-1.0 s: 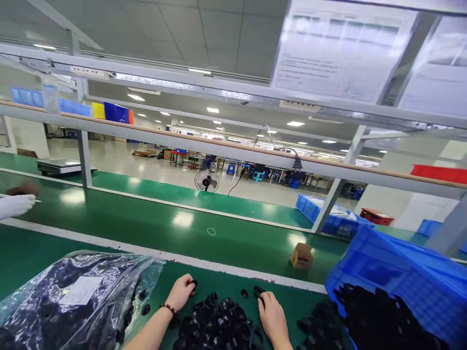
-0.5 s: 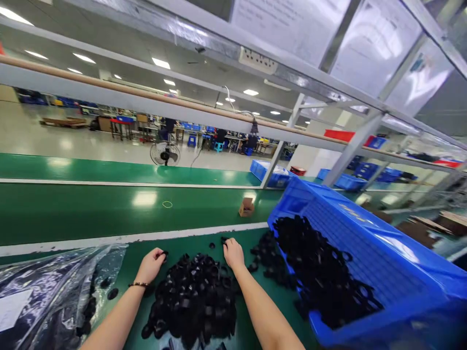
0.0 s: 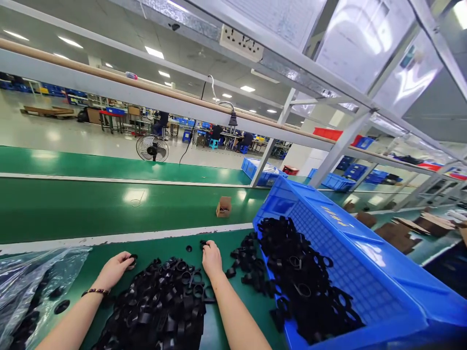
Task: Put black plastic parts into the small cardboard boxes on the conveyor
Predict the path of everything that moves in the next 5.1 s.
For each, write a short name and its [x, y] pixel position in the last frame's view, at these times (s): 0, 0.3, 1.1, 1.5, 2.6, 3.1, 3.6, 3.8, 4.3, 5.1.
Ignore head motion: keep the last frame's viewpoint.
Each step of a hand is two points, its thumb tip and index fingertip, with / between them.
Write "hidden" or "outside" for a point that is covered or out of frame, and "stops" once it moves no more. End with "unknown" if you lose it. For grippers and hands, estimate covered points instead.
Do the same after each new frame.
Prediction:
black plastic ring clip: [204, 243] [204, 237] [201, 208] [195, 209] hidden hidden hidden hidden hidden hidden
small black plastic cap: [134, 259] [148, 244] [147, 242] [147, 242] [170, 204] hidden hidden hidden hidden hidden
left hand: [137, 258]/[133, 262] [151, 245]/[143, 248] [149, 241]/[145, 246] [149, 241]/[145, 246] [169, 203]/[167, 207] [147, 228]/[149, 231] [139, 224]/[146, 205] [145, 216]/[147, 200] [123, 219]/[131, 206] [119, 308]/[128, 296]
right hand: [206, 250]/[203, 250] [208, 243]/[204, 242] [206, 208]/[204, 208] [199, 209]/[198, 210] [201, 226]/[197, 225] [195, 227]/[192, 228] [192, 230]/[191, 234] stops

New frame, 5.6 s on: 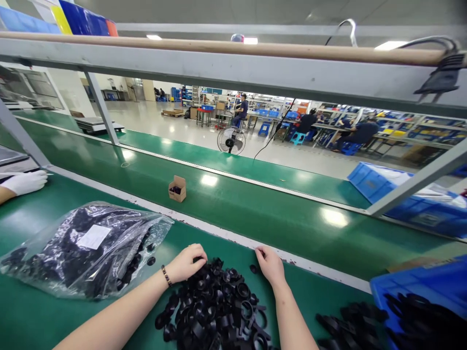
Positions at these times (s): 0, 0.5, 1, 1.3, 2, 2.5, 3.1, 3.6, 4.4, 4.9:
black plastic ring clip: hidden hidden hidden hidden hidden hidden hidden [261, 283] [270, 221] [254, 222]
left hand: [205, 259]/[206, 264] [223, 272]/[232, 263] outside/[180, 341] [191, 325]/[194, 306] [226, 324]/[237, 280] [221, 243]/[222, 243] [218, 238]/[218, 241] [215, 238]/[216, 242] [215, 236]/[217, 241] [214, 234]/[216, 238]
right hand: [258, 250]/[256, 251] [260, 250]/[256, 252] [257, 250]/[255, 251] [257, 250]/[256, 252] [260, 250]/[256, 252] [261, 250]/[257, 252] [260, 260]/[261, 268] [271, 288]/[266, 292] [276, 224]/[272, 226] [257, 229]/[251, 225]

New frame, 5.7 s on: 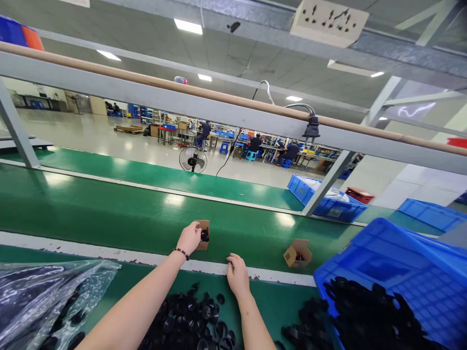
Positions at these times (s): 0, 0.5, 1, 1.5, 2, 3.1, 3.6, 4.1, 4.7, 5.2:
small black plastic cap: [204, 234] [193, 231] hidden hidden hidden hidden hidden hidden hidden hidden
small black plastic cap: hidden hidden hidden hidden hidden [151, 300] [184, 247] hidden hidden hidden
black plastic ring clip: hidden hidden hidden hidden hidden hidden [206, 240] [193, 240] hidden hidden
left hand: [199, 228]/[200, 224] [188, 241]/[195, 233] [180, 248]/[181, 249] [155, 224]/[156, 227] [149, 239]/[154, 240] [150, 293]/[148, 302] [181, 245]/[181, 249] [188, 234]/[190, 232] [136, 304]/[137, 308] [139, 325]/[139, 324]
right hand: [232, 264]/[226, 260] [226, 264]/[221, 262] [225, 264]/[220, 263] [225, 262]/[221, 262] [224, 262]/[219, 262] [263, 322]/[264, 327] [211, 243]/[210, 246] [195, 249]/[194, 245] [220, 272]/[216, 271] [282, 318]/[279, 319]

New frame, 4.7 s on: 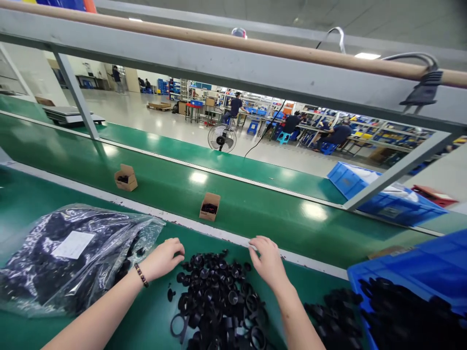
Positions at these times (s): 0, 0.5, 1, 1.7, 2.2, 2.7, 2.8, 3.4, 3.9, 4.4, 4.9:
black plastic ring clip: hidden hidden [313, 312] [258, 248] [254, 246] [253, 247] [253, 246] [294, 234] [283, 230] hidden hidden
small black plastic cap: hidden [183, 268] hidden hidden hidden hidden hidden [209, 240] [208, 242] [208, 240] [249, 224]
left hand: [182, 255]/[182, 258] [184, 270]/[183, 270] [180, 267]/[179, 274] [203, 233]/[205, 237] [202, 235]/[205, 240] [204, 242]/[205, 245] [203, 243]/[205, 244] [207, 237]/[207, 241] [206, 238]/[208, 242] [205, 237]/[206, 241] [248, 223]/[248, 226]
right hand: [253, 247]/[249, 245] [315, 300]/[310, 300] [323, 313]/[320, 314] [259, 253]/[256, 254] [259, 255]/[253, 251] [259, 257]/[253, 252] [259, 256]/[253, 252] [297, 241]/[291, 238] [286, 235]/[284, 233] [269, 237]/[271, 228] [273, 246]/[271, 237]

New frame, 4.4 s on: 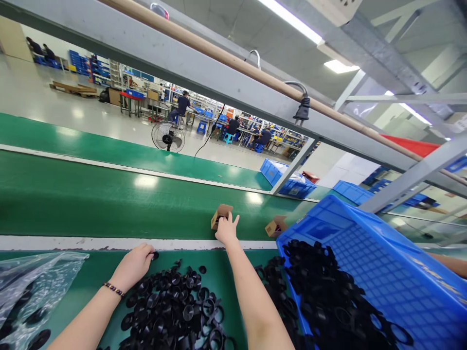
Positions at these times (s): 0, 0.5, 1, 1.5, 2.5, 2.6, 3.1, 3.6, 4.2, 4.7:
small black plastic cap: [155, 255] [199, 225] [198, 217] hidden hidden hidden hidden hidden hidden hidden
small black plastic cap: hidden hidden hidden hidden [134, 286] [130, 288] [133, 283] [162, 245] hidden hidden
black plastic ring clip: hidden hidden hidden hidden hidden [220, 307] [204, 294] [209, 217] [189, 224] hidden
left hand: [152, 253]/[153, 257] [198, 225]/[199, 228] [195, 219]/[195, 219] [109, 310]/[116, 314] [133, 284]/[134, 291] [129, 283]/[129, 290] [131, 278]/[128, 287] [159, 243]/[162, 246] [185, 217]/[186, 222] [130, 260]/[130, 268]
right hand: [220, 231]/[221, 222] [223, 239]/[222, 231] [220, 236]/[216, 234] [205, 254]/[201, 260] [224, 299]/[219, 306] [219, 308]/[216, 311] [205, 293]/[210, 311] [214, 226]/[211, 227] [191, 230]/[189, 227] [199, 245]/[195, 242]

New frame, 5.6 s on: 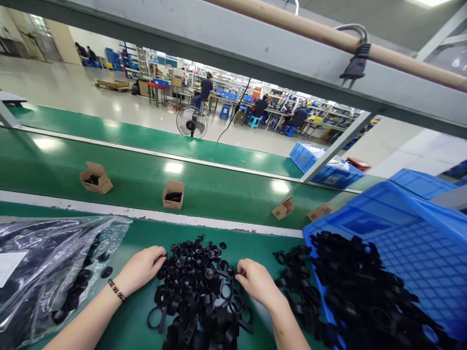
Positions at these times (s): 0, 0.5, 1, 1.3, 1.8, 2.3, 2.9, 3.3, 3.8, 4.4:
small black plastic cap: [166, 257] [159, 246] [173, 221] [174, 223] [176, 228] [179, 232] [178, 228] [199, 210] hidden hidden
black plastic ring clip: hidden [244, 278] [236, 243] [235, 242] [234, 241] [235, 241] [223, 199] hidden hidden hidden
left hand: [165, 257]/[164, 262] [158, 248]/[158, 252] [171, 222]/[173, 223] [174, 229]/[175, 231] [172, 233]/[176, 233] [176, 231]/[179, 233] [176, 226]/[178, 228] [196, 209]/[198, 209] [190, 201]/[197, 194] [174, 243]/[184, 242]
right hand: [243, 274]/[240, 276] [257, 282]/[252, 288] [241, 251]/[237, 252] [239, 249]/[236, 250] [237, 249]/[235, 247] [240, 248]/[234, 247] [225, 203]/[223, 203] [229, 214]/[226, 205] [232, 215]/[228, 211] [247, 225]/[244, 229]

